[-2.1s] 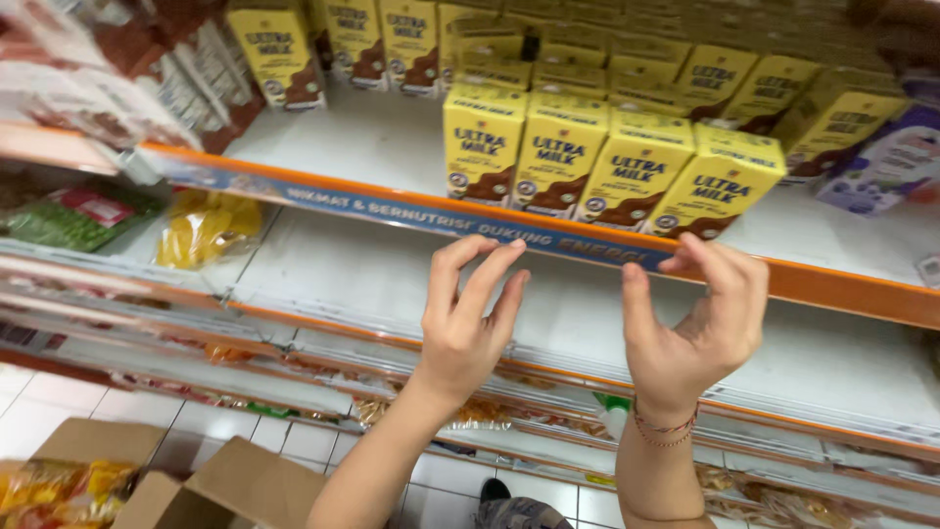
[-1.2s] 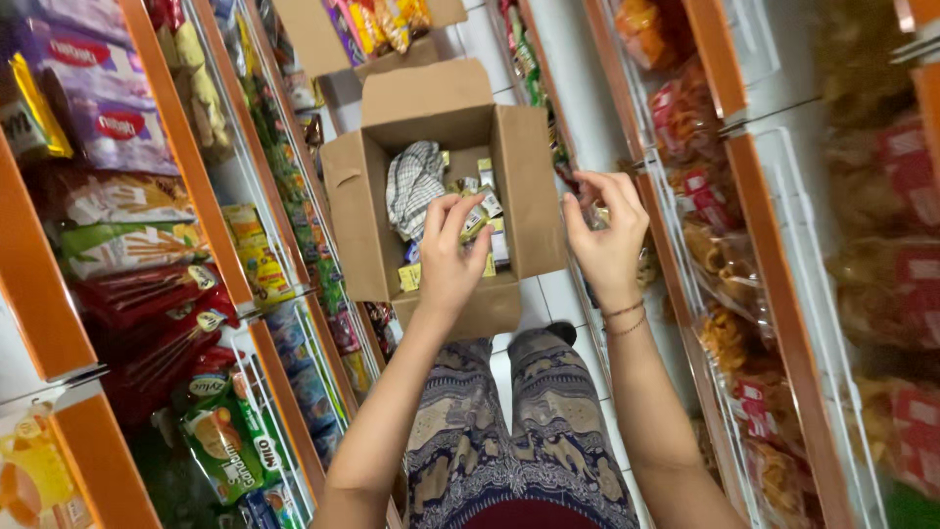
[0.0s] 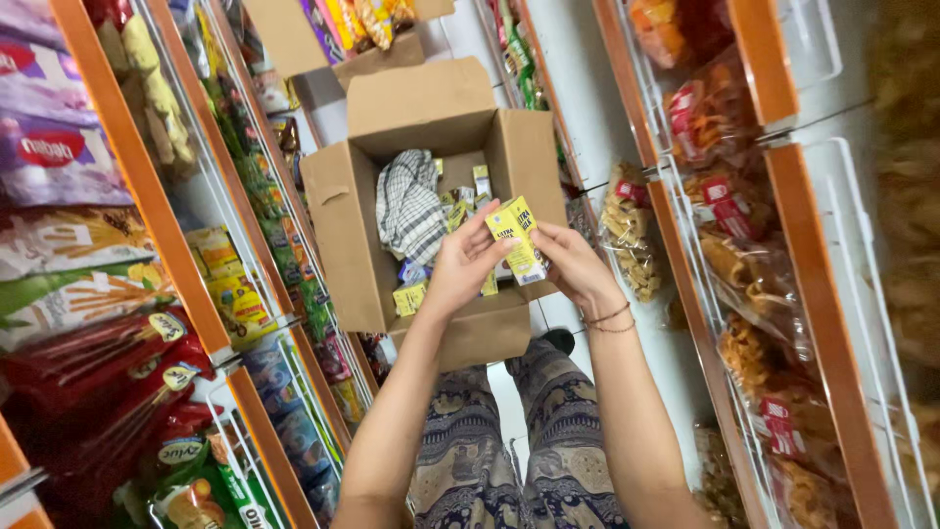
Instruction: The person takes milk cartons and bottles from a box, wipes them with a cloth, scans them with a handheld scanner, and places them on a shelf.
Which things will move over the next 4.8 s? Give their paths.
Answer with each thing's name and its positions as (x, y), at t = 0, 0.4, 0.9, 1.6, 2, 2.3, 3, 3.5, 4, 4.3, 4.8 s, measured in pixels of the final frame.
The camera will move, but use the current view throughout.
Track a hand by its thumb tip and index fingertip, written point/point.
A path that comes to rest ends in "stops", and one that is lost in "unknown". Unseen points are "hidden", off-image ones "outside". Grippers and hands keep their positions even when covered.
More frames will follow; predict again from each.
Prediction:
yellow Ultra Milk carton: (517, 240) (649, 274) outside hidden hidden hidden hidden hidden hidden hidden hidden
left hand: (507, 245)/(496, 203) (633, 324)/(610, 235) outside unknown
right hand: (535, 234)/(516, 228) (643, 313)/(663, 248) outside unknown

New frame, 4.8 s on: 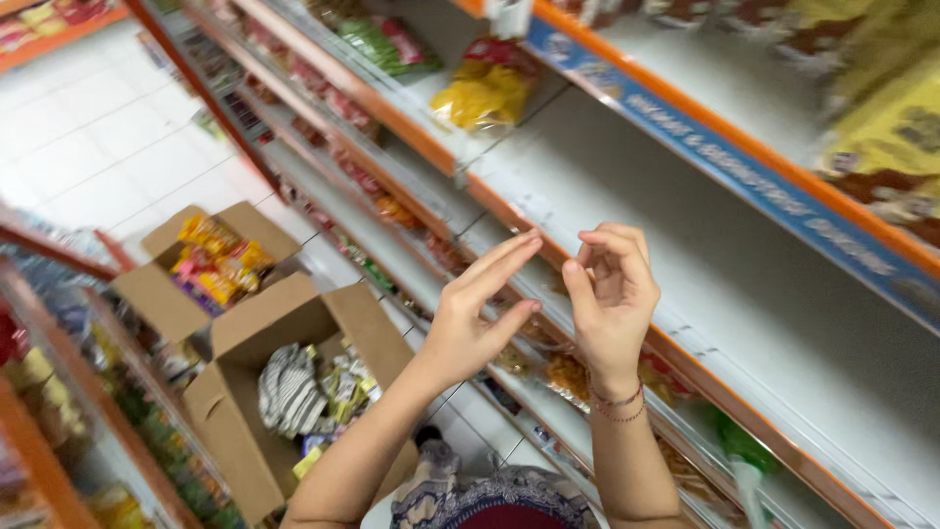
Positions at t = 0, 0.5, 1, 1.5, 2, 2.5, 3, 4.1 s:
yellow Ultra Milk carton: hidden hidden (337, 349) (346, 342) (344, 358) (359, 346) (368, 348) hidden
black and white checkered cloth: (291, 389) (291, 389) (291, 389) (291, 389) (291, 389) (302, 342) (296, 360) (296, 360)
left hand: (537, 307)/(538, 242) (299, 366)/(273, 332) (359, 372)/(337, 363) (356, 357)/(342, 346) (311, 383)/(299, 370) (349, 371)/(323, 349) (326, 376)/(311, 368) (346, 377)/(315, 353)
right hand: (567, 261)/(581, 238) (330, 305)/(325, 290) (338, 337)/(336, 328) (345, 347)/(343, 339) (333, 350)/(336, 346) (356, 336)/(347, 340) (367, 337)/(355, 340) (360, 342)/(331, 345)

